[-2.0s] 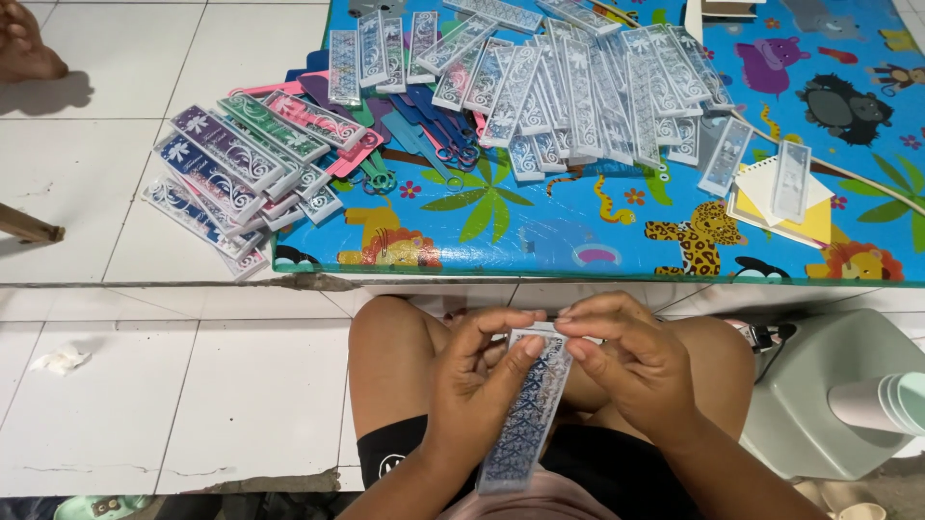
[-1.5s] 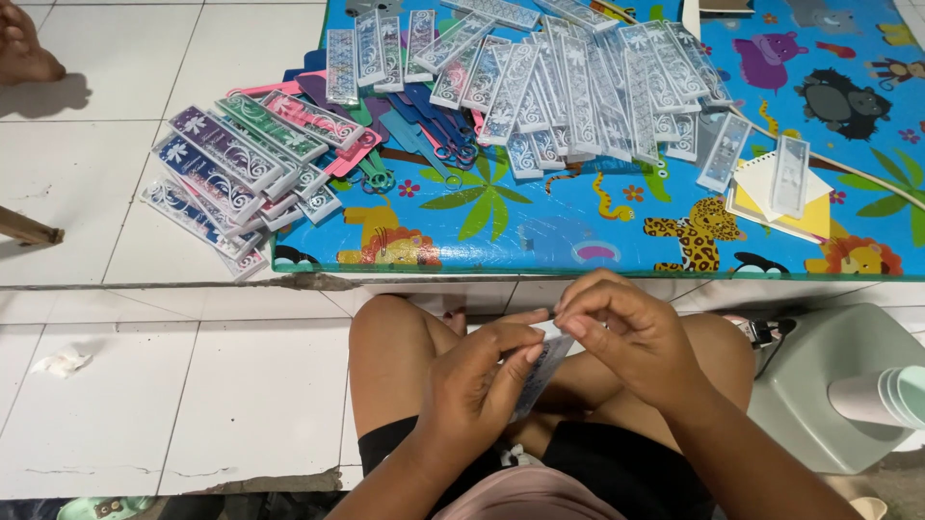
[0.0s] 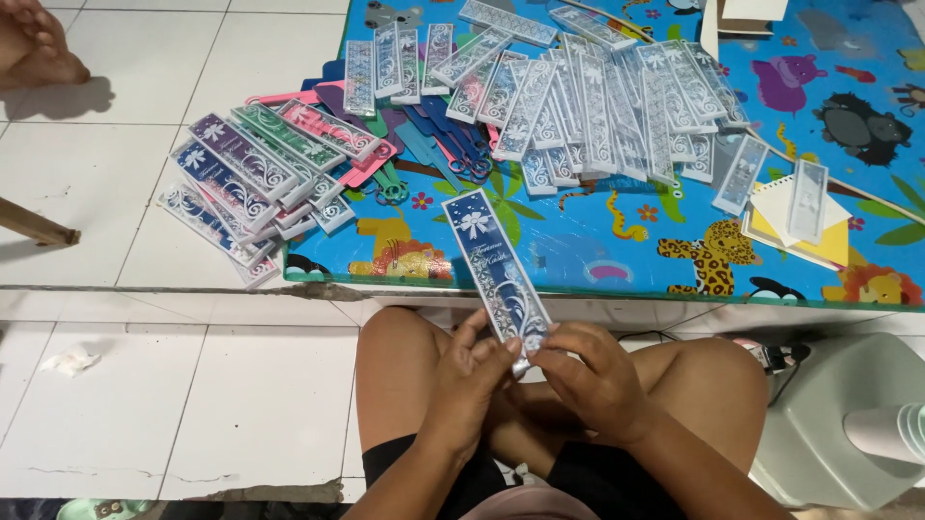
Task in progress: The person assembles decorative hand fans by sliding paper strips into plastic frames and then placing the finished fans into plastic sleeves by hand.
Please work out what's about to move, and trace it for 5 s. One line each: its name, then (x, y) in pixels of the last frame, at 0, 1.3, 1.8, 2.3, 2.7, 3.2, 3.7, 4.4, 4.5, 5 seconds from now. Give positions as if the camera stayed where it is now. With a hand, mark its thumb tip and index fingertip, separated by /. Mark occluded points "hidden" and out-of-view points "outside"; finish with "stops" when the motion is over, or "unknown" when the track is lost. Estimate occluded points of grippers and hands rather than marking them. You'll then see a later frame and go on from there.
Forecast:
clear patterned sleeve with navy fan: (496, 274) (448, 290) (469, 314) (514, 294) (354, 165) (299, 131) (309, 132) stops
clear sleeve with white floral print: (523, 110) (523, 110) (523, 110) (523, 110) (523, 110) (523, 110) (523, 110) (505, 282) (507, 289) (475, 242)
left hand: (517, 343)/(501, 306) (496, 330)/(476, 294) (500, 331)/(502, 317) (521, 354)/(532, 344) (387, 194)/(396, 203) (329, 137)/(260, 142) (454, 338)/(443, 309) (453, 274)/(526, 298) (464, 282)/(543, 316) (459, 257)/(506, 246)
right hand: (542, 363)/(536, 355) (528, 367)/(522, 344) (528, 409)/(520, 400) (505, 406)/(518, 380) (498, 380)/(495, 375) (489, 360)/(479, 351) (514, 200)/(508, 188) (534, 361)/(523, 341) (531, 402)/(518, 383) (538, 379)/(521, 363)

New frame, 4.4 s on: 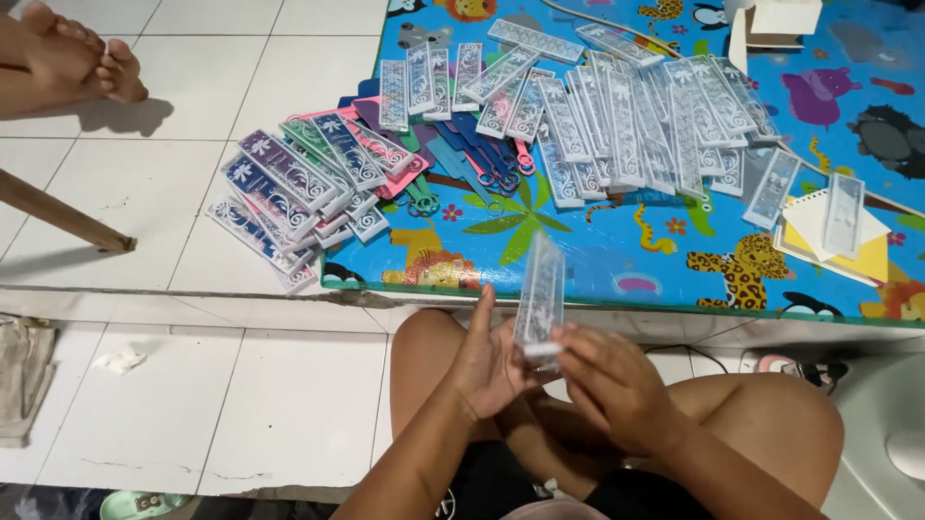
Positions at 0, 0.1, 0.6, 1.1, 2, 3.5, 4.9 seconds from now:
clear sleeve with white floral print: (541, 296) (542, 304) (512, 259) (489, 233) (468, 302) (463, 270) (447, 239)
light blue folding fan: (457, 165) (457, 165) (457, 165) (457, 165) (457, 165) (577, 296) (667, 333)
left hand: (487, 288)/(557, 312) (498, 295)/(573, 330) (494, 272)/(539, 261) (453, 266)/(526, 238) (456, 338)/(503, 302) (438, 289)/(483, 266) (422, 246)/(476, 227)
right hand: (567, 374)/(556, 353) (565, 414)/(551, 395) (572, 392)/(556, 375) (582, 372)/(592, 342) (537, 398)/(524, 388) (639, 364)/(631, 350) (776, 348)/(790, 336)

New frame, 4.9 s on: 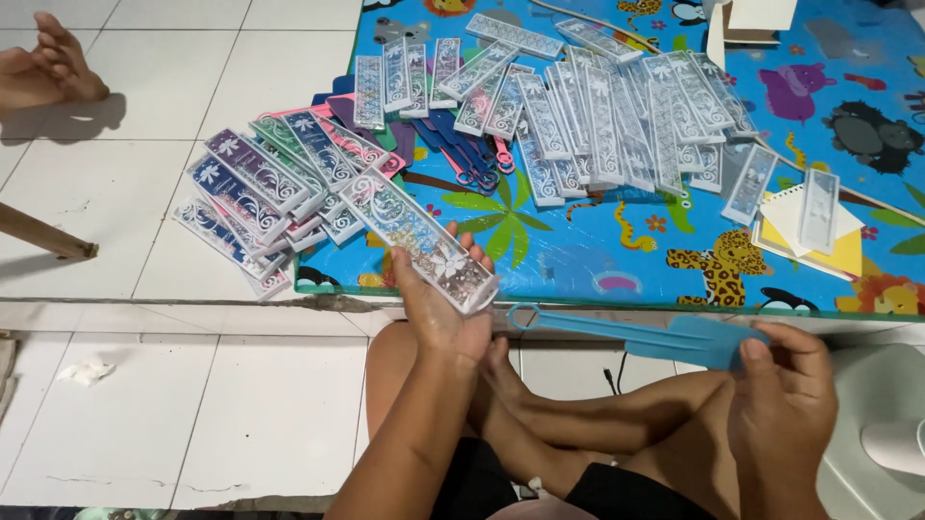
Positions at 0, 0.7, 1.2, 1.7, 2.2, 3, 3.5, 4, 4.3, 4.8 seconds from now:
clear sleeve with white floral print: (419, 240) (411, 225) (453, 230) (481, 242) (520, 268) (540, 301) (599, 329) (598, 362) (607, 377) (611, 365)
light blue folding fan: (643, 334) (601, 347) (538, 337) (528, 299) (537, 287) (560, 309) (623, 336) (636, 375) (655, 396) (649, 379)
left hand: (394, 247)/(451, 226) (402, 268)/(461, 214) (428, 261)/(495, 222) (450, 275)/(523, 237) (486, 290)/(560, 264) (507, 286)/(565, 293) (547, 339)/(586, 367) (586, 367)/(575, 332) (594, 374)/(589, 338) (594, 373)/(599, 345)
right hand: (753, 345)/(766, 332) (697, 366)/(707, 360) (623, 398)/(624, 382) (595, 396)/(602, 362) (589, 395)/(619, 343) (604, 377)/(605, 350) (636, 336)/(639, 318) (660, 340)/(638, 324) (653, 348)/(631, 329) (627, 318)/(620, 321)

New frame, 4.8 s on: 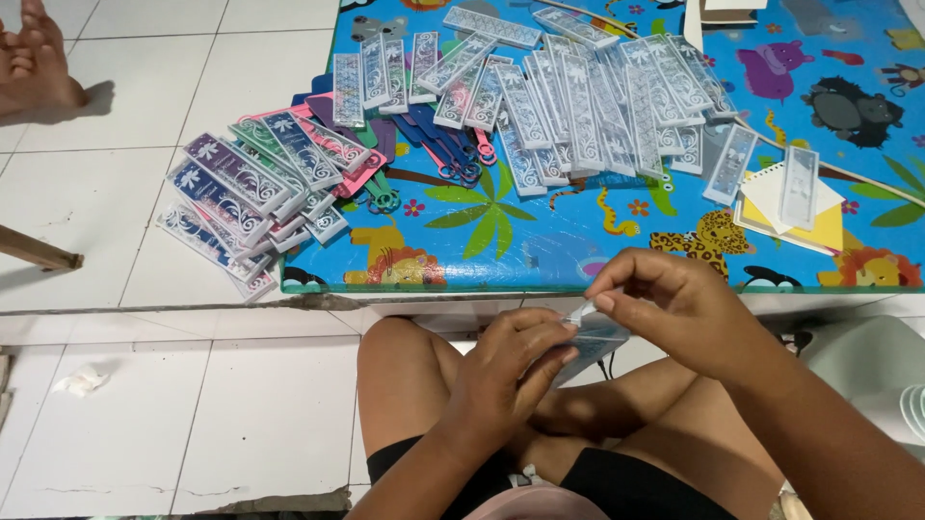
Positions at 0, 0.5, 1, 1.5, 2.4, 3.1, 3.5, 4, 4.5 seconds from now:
clear sleeve with white floral print: (585, 347) (588, 340) (569, 377) (566, 381) (551, 281) (506, 229) (497, 240) (500, 240) (492, 242)
light blue folding fan: (585, 348) (588, 341) (569, 377) (566, 381) (552, 285) (511, 237) (502, 247) (504, 247) (496, 247)
left hand: (569, 355)/(571, 328) (558, 361)/(587, 344) (577, 349)/(562, 320) (575, 352)/(551, 298) (494, 273)/(590, 297) (475, 251)/(553, 238) (479, 253)/(550, 246) (484, 254)/(552, 252) (480, 252)/(542, 246)
right hand: (600, 300)/(594, 303) (590, 314)/(582, 316) (591, 311)/(567, 295) (595, 333)/(569, 317) (587, 370)/(563, 357) (571, 356)/(576, 337) (553, 349)/(552, 330) (564, 343)/(556, 330) (554, 329)/(549, 324)

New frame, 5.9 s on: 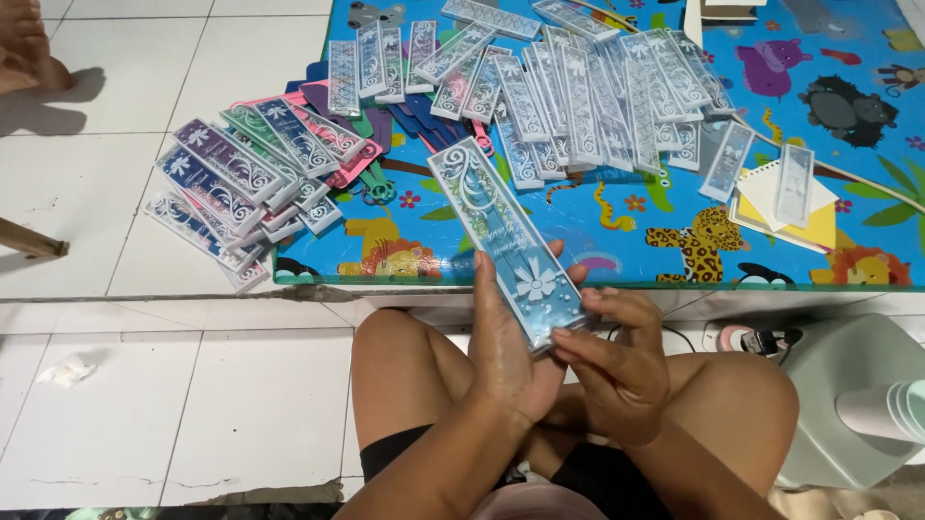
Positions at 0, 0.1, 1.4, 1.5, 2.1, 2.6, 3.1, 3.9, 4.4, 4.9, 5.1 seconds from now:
clear sleeve with white floral print: (507, 246) (511, 243) (501, 244) (516, 254) (509, 260) (510, 249) (508, 259) (522, 221) (529, 239) (528, 253) (538, 268)
light blue folding fan: (510, 251) (514, 249) (503, 247) (518, 257) (512, 263) (513, 254) (510, 264) (526, 229) (531, 245) (530, 258) (540, 272)
left hand: (475, 253)/(558, 246) (483, 267)/(557, 249) (545, 268)/(521, 254) (546, 266)/(546, 269) (544, 273)/(541, 261) (559, 281)/(543, 255) (574, 295)/(546, 268) (560, 318)/(505, 260) (568, 341)/(509, 272) (559, 353)/(508, 281) (554, 353)/(515, 287)
right hand: (564, 348)/(560, 333) (572, 357)/(579, 343) (570, 330)/(583, 305) (569, 330)/(579, 311) (563, 361)/(581, 337) (574, 342)/(591, 337) (571, 341)/(581, 338) (596, 316)/(601, 302) (580, 333)/(587, 319) (572, 347)/(584, 306) (575, 351)/(568, 330)

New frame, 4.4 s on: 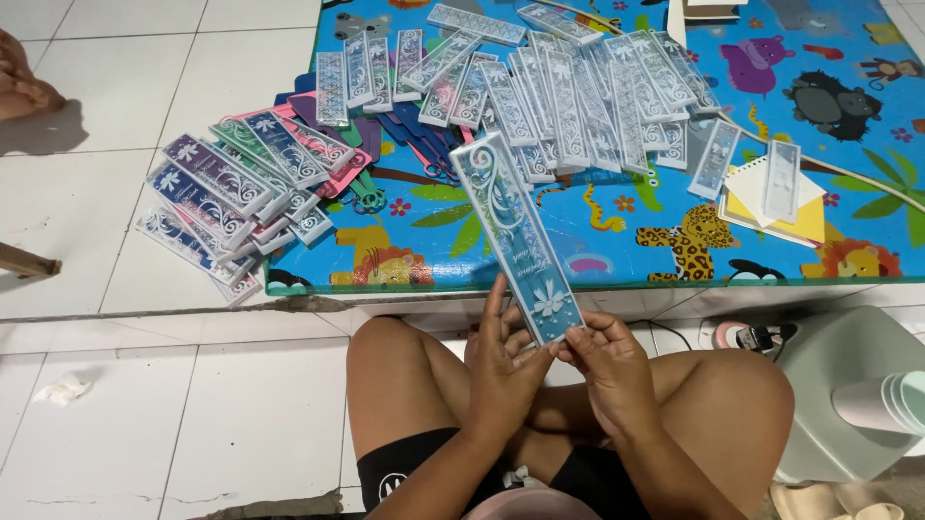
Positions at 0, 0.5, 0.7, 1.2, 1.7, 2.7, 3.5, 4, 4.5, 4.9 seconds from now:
clear sleeve with white floral print: (517, 241) (517, 255) (528, 269) (556, 298) (557, 306) (564, 365) (556, 374) (559, 371) (557, 365) (538, 307)
light blue folding fan: (520, 247) (519, 260) (529, 274) (556, 301) (557, 309) (564, 365) (551, 370) (555, 368) (553, 365) (538, 306)
left hand: (558, 342)/(498, 274) (550, 353)/(498, 284) (545, 354)/(506, 290) (545, 306)/(547, 270) (546, 301)/(532, 269) (559, 334)/(547, 289) (536, 313)/(538, 289) (537, 309)/(537, 286) (539, 310)/(539, 289) (553, 343)/(570, 336)
right hand: (572, 333)/(579, 319) (565, 348)/(575, 306) (567, 351)/(559, 331) (579, 286)/(575, 279) (592, 291)/(588, 254) (599, 333)/(592, 314) unknown

